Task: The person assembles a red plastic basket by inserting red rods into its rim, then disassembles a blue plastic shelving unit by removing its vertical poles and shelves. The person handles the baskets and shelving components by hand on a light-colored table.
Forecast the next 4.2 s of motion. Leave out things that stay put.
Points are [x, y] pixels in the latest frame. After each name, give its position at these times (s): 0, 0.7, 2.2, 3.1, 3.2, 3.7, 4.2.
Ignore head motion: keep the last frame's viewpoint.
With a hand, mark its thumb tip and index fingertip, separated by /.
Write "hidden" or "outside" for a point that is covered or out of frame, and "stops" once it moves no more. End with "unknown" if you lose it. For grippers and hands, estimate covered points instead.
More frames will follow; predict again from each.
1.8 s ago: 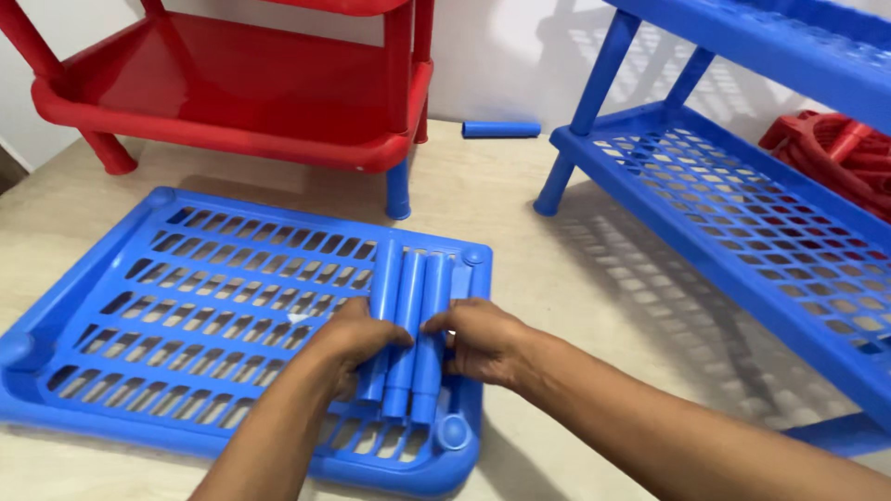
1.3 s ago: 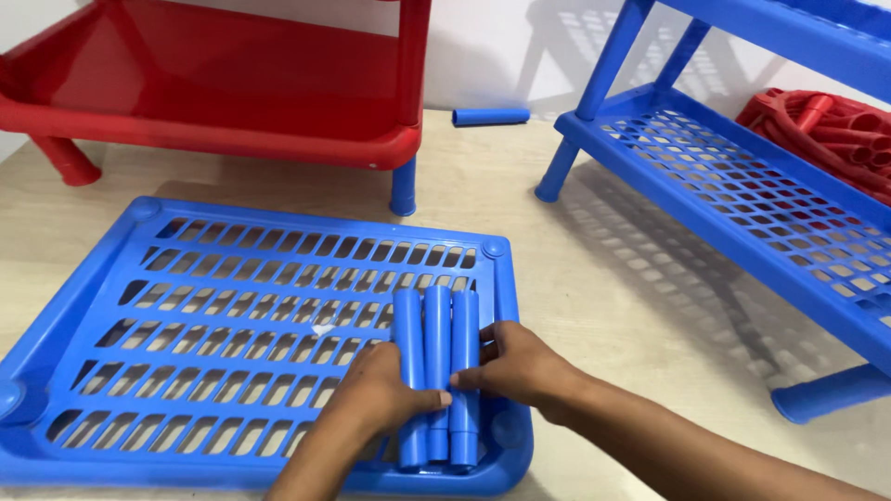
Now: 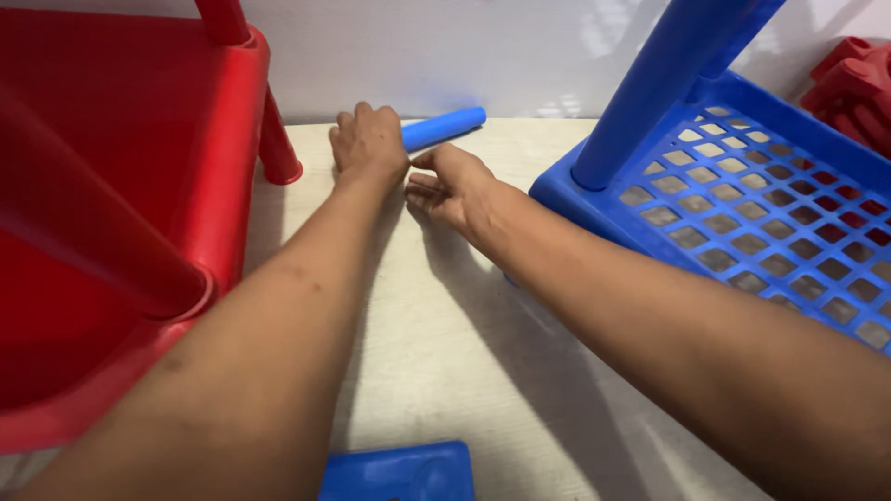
blue plastic pole: [425, 134] [294, 381] hidden hidden hidden hidden hidden
blue plastic shelving unit: [752, 195] [752, 195] [752, 195] [769, 170] [773, 172] [802, 240] [803, 255]
left hand: [395, 151]/[388, 133] [349, 401]/[337, 392] outside unknown
right hand: [418, 157]/[412, 164] [368, 300]/[372, 302] outside/[391, 453] unknown

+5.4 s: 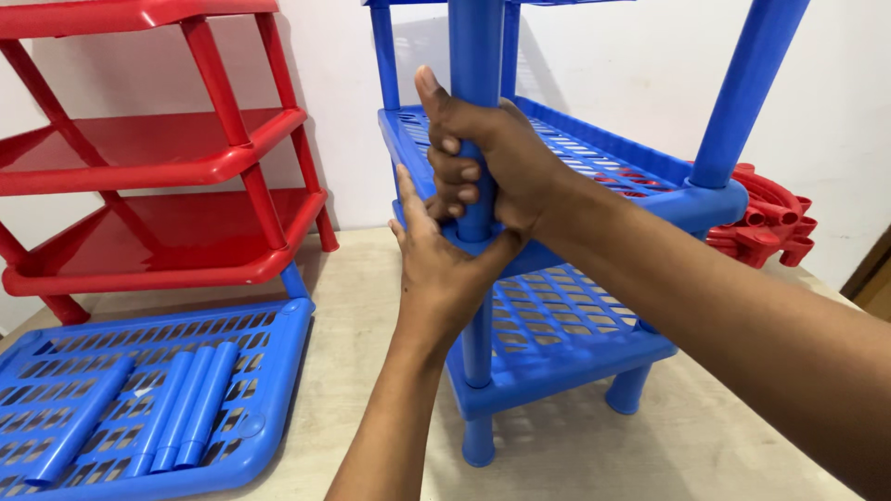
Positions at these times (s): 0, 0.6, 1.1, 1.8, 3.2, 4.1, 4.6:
blue plastic shelving unit: [550, 257] [556, 248] [550, 248] [554, 247] [419, 244] [421, 246] [476, 281]
blue plastic pole: [384, 56] [391, 51] [377, 46] [386, 50] [424, 40] [437, 36] [594, 50]
blue plastic pole: [510, 53] hidden hidden hidden [545, 51] [558, 34] [748, 88]
blue plastic pole: [475, 111] [487, 98] [494, 104] [488, 111] [232, 78] [254, 78] [237, 81]
left hand: [527, 234]/[393, 168] [524, 232]/[413, 176] [530, 234]/[450, 180] [526, 229]/[436, 187] [533, 232]/[478, 213] [522, 233]/[468, 217] [194, 164]/[273, 232]
right hand: [424, 82]/[464, 149] [427, 81]/[451, 151] [436, 59]/[470, 134] [609, 56]/[609, 46] [452, 100]/[483, 132] [575, 5]/[503, 97] [708, 60]/[719, 72]

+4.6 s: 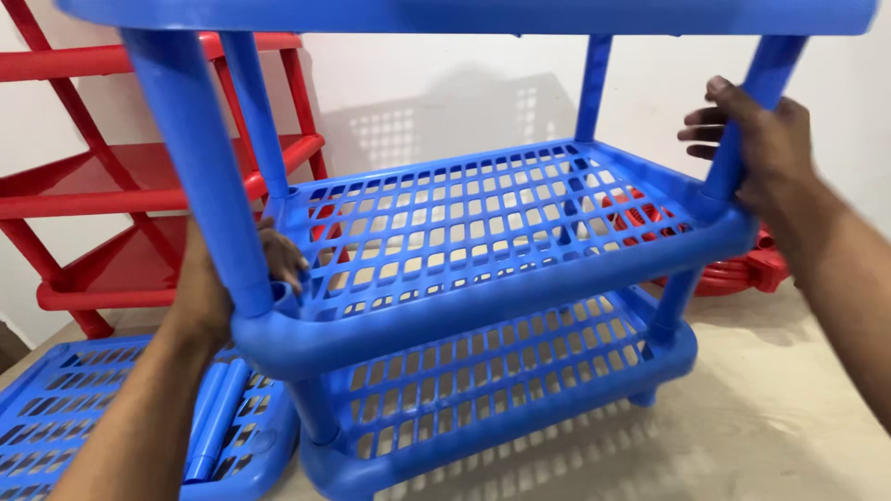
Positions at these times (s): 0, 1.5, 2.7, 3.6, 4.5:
blue plastic shelving unit: [480, 306] [490, 258] [434, 265] [431, 273] [594, 235]
blue slotted shelf: [459, 14] outside outside outside hidden
blue plastic pole: [593, 86] [713, 99] [541, 134] [625, 61] [745, 99]
blue plastic pole: [752, 118] [583, 129] [261, 134] [209, 23] [313, 126]
blue plastic pole: [253, 118] [454, 71] hidden [462, 90] [525, 25]
left hand: [212, 195]/[283, 258] [594, 255]/[545, 248] [304, 263]/[245, 224] [550, 271]/[504, 243] [561, 274]/[491, 234]
right hand: [709, 93]/[721, 103] [533, 93]/[558, 141] [522, 139]/[522, 132] outside/[627, 0] [694, 46]/[730, 92]

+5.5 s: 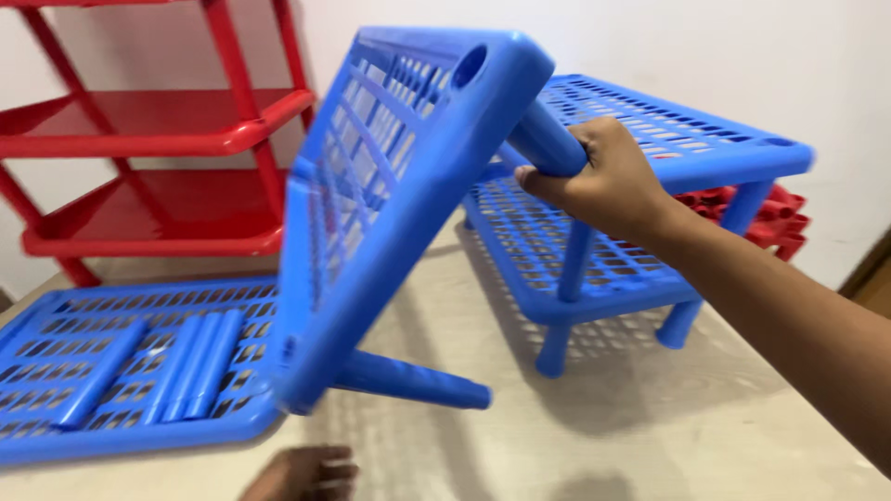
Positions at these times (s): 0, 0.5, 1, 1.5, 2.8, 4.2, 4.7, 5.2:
blue slotted shelf: [383, 195] [312, 275] [304, 259] [318, 240] [315, 247] [340, 249] [288, 129] [302, 136]
blue plastic pole: [554, 146] [431, 264] [430, 282] [398, 277] [405, 219] [53, 359] stops
blue plastic pole: [411, 380] [371, 406] [332, 391] [325, 381] [323, 376] [376, 388] [359, 288] [369, 275]
blue plastic pole: [403, 101] [351, 142] [341, 138] [377, 128] [373, 132] [402, 133] [342, 142] [357, 141]
left hand: [336, 441]/[352, 447] [282, 202]/[314, 243] [338, 214]/[326, 229] [343, 212]/[342, 213] [343, 176]/[336, 195] [250, 297]/[264, 283] [270, 180]/[268, 233] [267, 161]/[285, 220]
right hand: [518, 181]/[547, 189] [404, 277]/[420, 269] [342, 309]/[354, 314] [359, 293]/[349, 279] [379, 236]/[402, 222] [322, 407]/[348, 399] [287, 300]/[321, 295] [310, 267]/[337, 276]

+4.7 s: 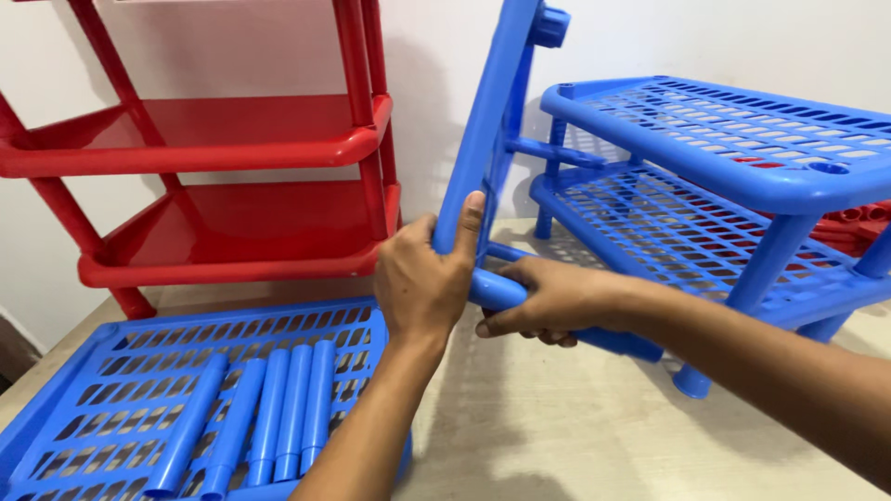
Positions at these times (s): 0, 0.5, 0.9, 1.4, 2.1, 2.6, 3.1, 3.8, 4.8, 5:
blue slotted shelf: [487, 139] [489, 147] [478, 153] [479, 167] [465, 177] [443, 247] [485, 281] [500, 275] [484, 287] [474, 302]
blue plastic pole: [564, 317] [557, 301] [529, 308] [518, 314] [514, 310] [604, 297] [594, 295] [317, 183] hidden hidden
blue plastic pole: [557, 153] [559, 152] [575, 150] [562, 141] [554, 142] [516, 124] [530, 128] [539, 125] [539, 121] [505, 127]
left hand: [480, 199]/[451, 258] [469, 177]/[457, 241] [429, 174]/[436, 240] [440, 194]/[442, 243] [414, 203]/[425, 257] [435, 330]/[440, 338] [486, 392]/[476, 379] [316, 193]/[341, 192] [482, 177]/[455, 199] [487, 202]/[471, 203]
right hand: [481, 335]/[505, 326] [491, 294]/[507, 302] [497, 283]/[469, 320] [497, 333]/[496, 291] [522, 329]/[514, 298] [593, 307]/[611, 287] [577, 308]/[592, 297] [505, 198]/[502, 162] [489, 293]/[486, 305] [510, 340]/[512, 343]

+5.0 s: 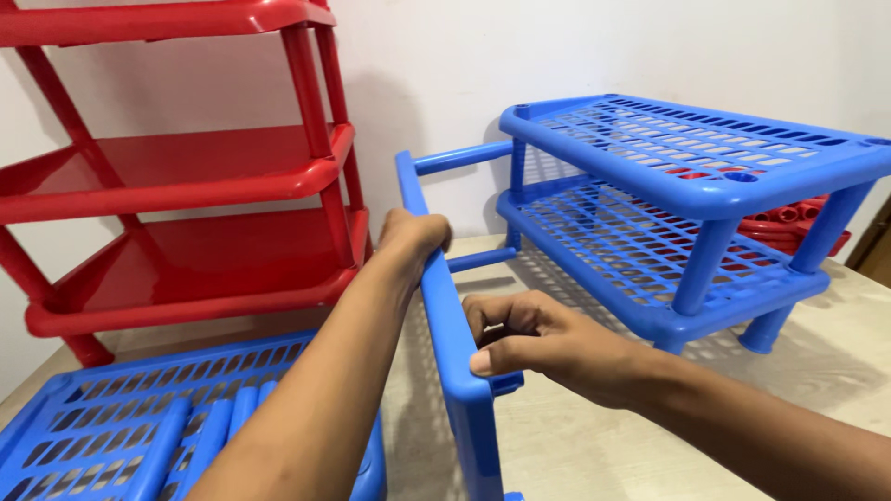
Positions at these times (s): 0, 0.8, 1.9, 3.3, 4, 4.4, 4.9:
blue slotted shelf: [445, 327] [444, 202] [415, 236] [406, 208] [403, 222] [420, 232] [450, 237]
blue plastic pole: [464, 156] outside [509, 33] [502, 49] [501, 61] [526, 97] [362, 112]
left hand: [456, 227]/[441, 228] [477, 260]/[426, 194] [425, 98]/outside [410, 17]/[373, 16] [361, 3]/[361, 27] outside [350, 39]/[374, 73]
right hand: [476, 364]/[479, 367] [438, 188]/[441, 140] [473, 70]/[517, 47] [480, 53]/[518, 22] [484, 39]/[532, 81] [512, 107]/[507, 116] [456, 97]/[504, 57]

